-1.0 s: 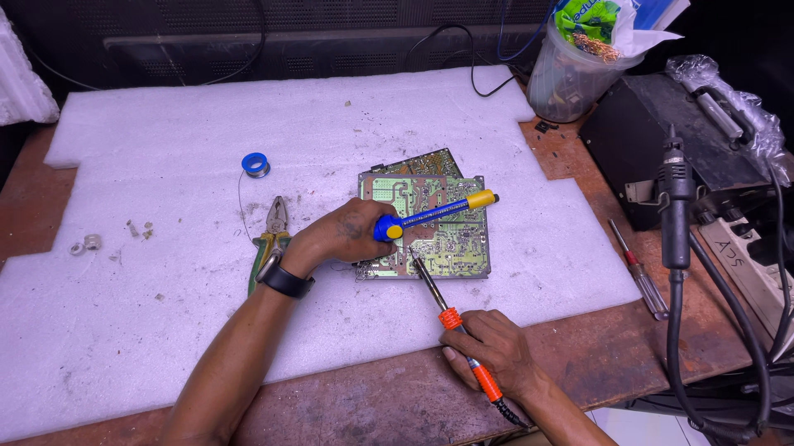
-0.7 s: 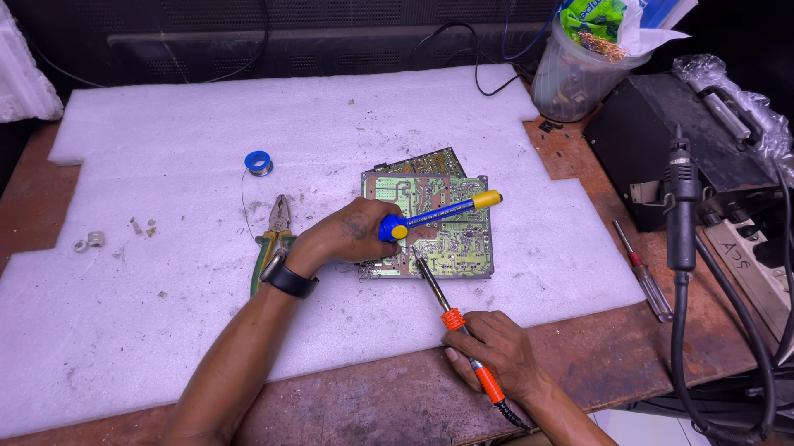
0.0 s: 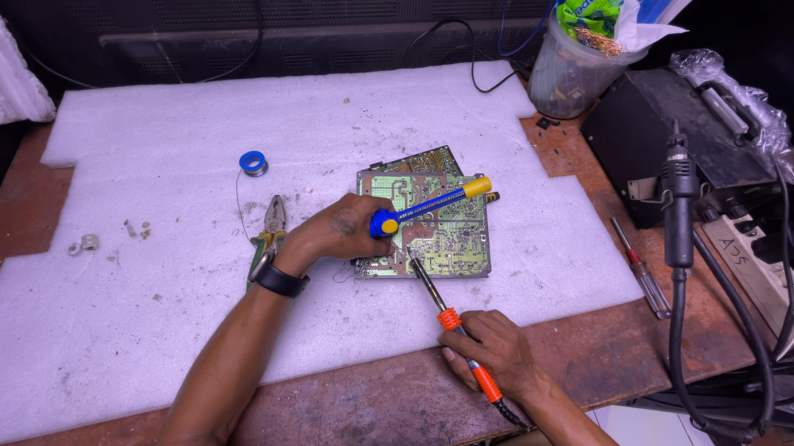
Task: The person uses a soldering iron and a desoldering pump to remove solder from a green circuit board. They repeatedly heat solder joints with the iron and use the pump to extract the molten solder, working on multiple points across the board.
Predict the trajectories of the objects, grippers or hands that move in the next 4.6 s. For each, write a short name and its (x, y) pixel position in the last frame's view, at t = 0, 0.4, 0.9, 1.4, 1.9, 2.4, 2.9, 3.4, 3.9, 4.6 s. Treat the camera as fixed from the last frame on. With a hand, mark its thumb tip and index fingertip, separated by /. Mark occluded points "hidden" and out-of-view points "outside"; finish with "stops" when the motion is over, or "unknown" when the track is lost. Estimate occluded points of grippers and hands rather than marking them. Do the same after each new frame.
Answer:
blue and yellow desoldering pump: (395, 219) (397, 220) (398, 220) (397, 220) (399, 221) (397, 224) (390, 208) (391, 194) (430, 296) (464, 358)
orange-handled soldering iron: (455, 330) (456, 331) (456, 330) (455, 330) (456, 328) (459, 330) (457, 329) (458, 331) (615, 294) (525, 315)
left hand: (391, 252)/(391, 230) (391, 251)/(396, 223) (393, 251)/(398, 223) (392, 250)/(397, 222) (393, 252)/(399, 223) (397, 255)/(396, 229) (395, 234)/(387, 216) (398, 218)/(384, 200) (430, 301)/(431, 286) (490, 342)/(497, 334)
right hand: (448, 345)/(444, 338) (449, 344)/(444, 339) (448, 344)/(444, 339) (446, 346)/(444, 339) (447, 343)/(443, 338) (450, 344)/(444, 338) (449, 344)/(444, 337) (449, 346)/(444, 340) (626, 315)/(608, 294) (545, 337)/(518, 325)

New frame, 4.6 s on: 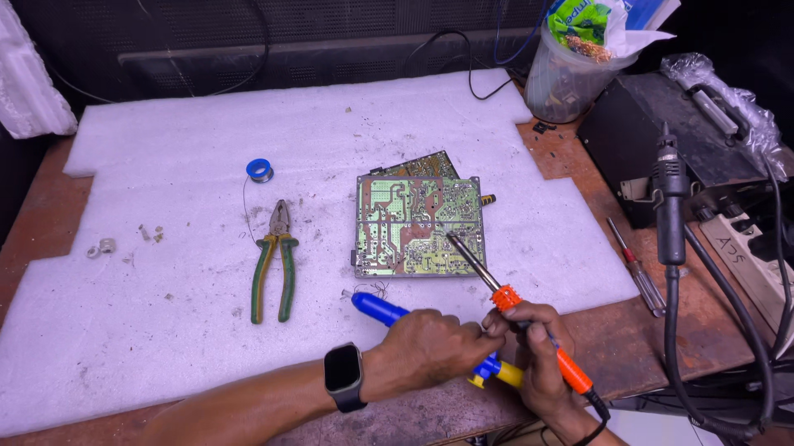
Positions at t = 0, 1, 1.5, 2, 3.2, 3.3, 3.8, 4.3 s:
blue and yellow desoldering pump: (459, 352) (351, 167) (352, 169) (350, 170) (353, 175) (353, 175) (354, 176) (363, 184)
orange-handled soldering iron: (516, 308) (447, 326) stops
left hand: (484, 336)/(490, 328) (363, 181)/(365, 149) (361, 184)/(366, 152) (359, 188)/(366, 152) (363, 195)/(369, 157) (362, 194)/(367, 157) (362, 195)/(368, 158) (370, 206)/(379, 166)
right hand: (534, 329)/(510, 319) (438, 340)/(434, 335) (438, 337)/(435, 333) (435, 337)/(428, 337) stops

